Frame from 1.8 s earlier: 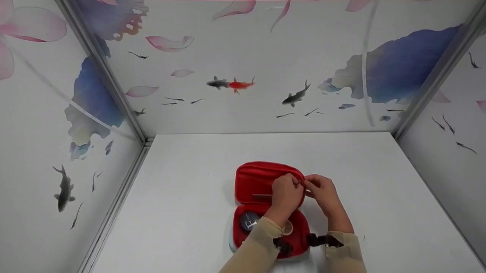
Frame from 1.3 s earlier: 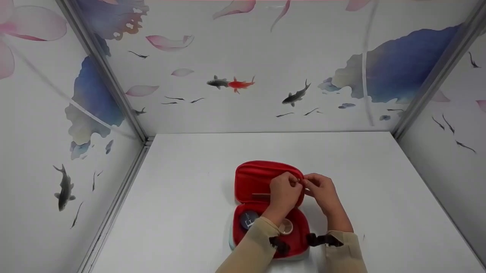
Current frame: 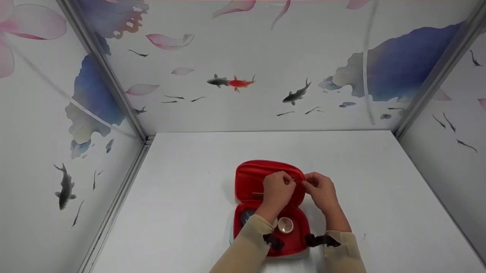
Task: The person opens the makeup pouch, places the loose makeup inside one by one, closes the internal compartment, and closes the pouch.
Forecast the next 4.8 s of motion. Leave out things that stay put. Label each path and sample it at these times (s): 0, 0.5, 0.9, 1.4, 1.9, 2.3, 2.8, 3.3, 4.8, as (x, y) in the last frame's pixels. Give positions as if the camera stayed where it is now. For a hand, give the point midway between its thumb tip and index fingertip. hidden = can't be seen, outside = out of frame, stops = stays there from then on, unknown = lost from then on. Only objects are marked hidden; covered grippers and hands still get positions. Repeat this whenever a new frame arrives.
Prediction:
left hand: (297, 181) (294, 182) (290, 183) (287, 183) (285, 184) (282, 184) (280, 184) (275, 184) (262, 184)

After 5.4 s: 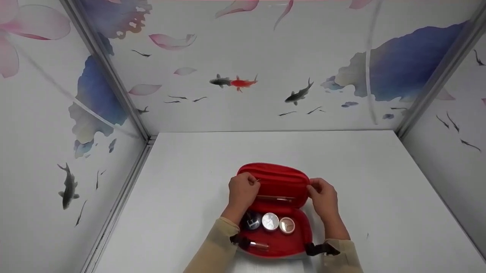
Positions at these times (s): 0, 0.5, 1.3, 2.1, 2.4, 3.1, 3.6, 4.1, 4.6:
left hand: (260, 183) (258, 183) (253, 181) (243, 179) (241, 178) (241, 180) (242, 180) (239, 191) (241, 200)
right hand: (310, 184) (310, 185) (310, 185) (310, 184) (310, 184) (310, 185) (314, 184) (316, 194) (312, 205)

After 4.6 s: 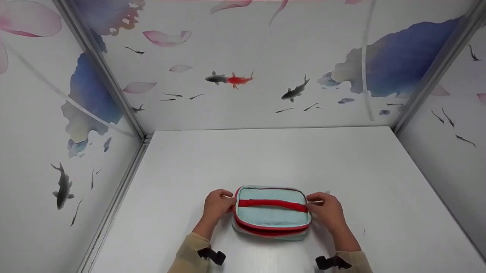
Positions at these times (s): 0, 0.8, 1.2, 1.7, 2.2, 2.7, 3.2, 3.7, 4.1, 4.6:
light blue makeup pouch with red lining: (272, 212) (272, 213) (270, 226) (268, 229) (267, 231) (266, 231) (265, 230) (266, 228) (266, 226) (266, 222)
left hand: (238, 197) (287, 192) (283, 204) (280, 204) (281, 206) (278, 207) (273, 205) (271, 202) (272, 202) (267, 196)
right hand: (309, 202) (299, 191) (296, 202) (294, 203) (297, 203) (299, 203) (299, 202) (300, 200) (301, 200) (303, 197)

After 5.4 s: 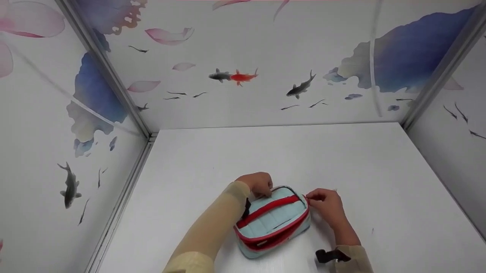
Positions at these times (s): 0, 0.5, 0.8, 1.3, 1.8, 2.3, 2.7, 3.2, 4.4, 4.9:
right hand: (311, 198) (312, 202) (313, 204) (315, 206) (314, 205) (314, 205) (311, 207) (309, 210) (305, 218) (303, 220)

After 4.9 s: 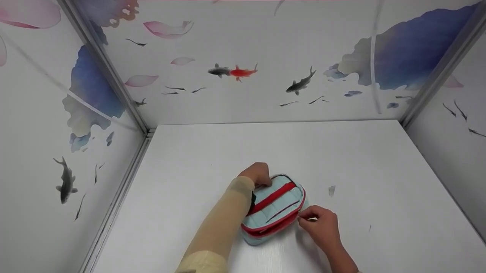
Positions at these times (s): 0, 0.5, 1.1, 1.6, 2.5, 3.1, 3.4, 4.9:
light blue makeup pouch with red lining: (273, 209) (274, 209) (274, 209) (274, 209) (273, 208) (273, 221) stops
left hand: (268, 182) (269, 182) (269, 182) (269, 183) (269, 184) (279, 194) (275, 195) (251, 252)
right hand: (302, 216) (301, 218) (294, 223) (281, 232) (272, 237) (302, 188) (292, 185) (248, 203)

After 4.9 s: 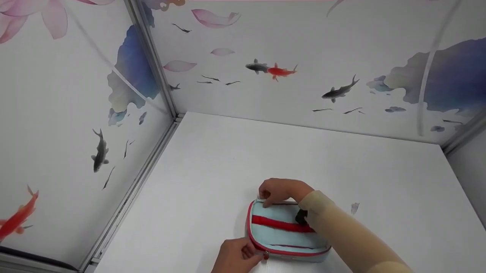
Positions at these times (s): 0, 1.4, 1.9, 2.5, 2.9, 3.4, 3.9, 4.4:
light blue makeup pouch with red lining: (289, 231) (288, 221) (287, 222) (286, 222) (284, 222) (284, 223) stops
left hand: (263, 253) (263, 225) (256, 221) (250, 214) (247, 208) (248, 207) (247, 201) (249, 198)
right hand: (266, 204) (275, 191) stops

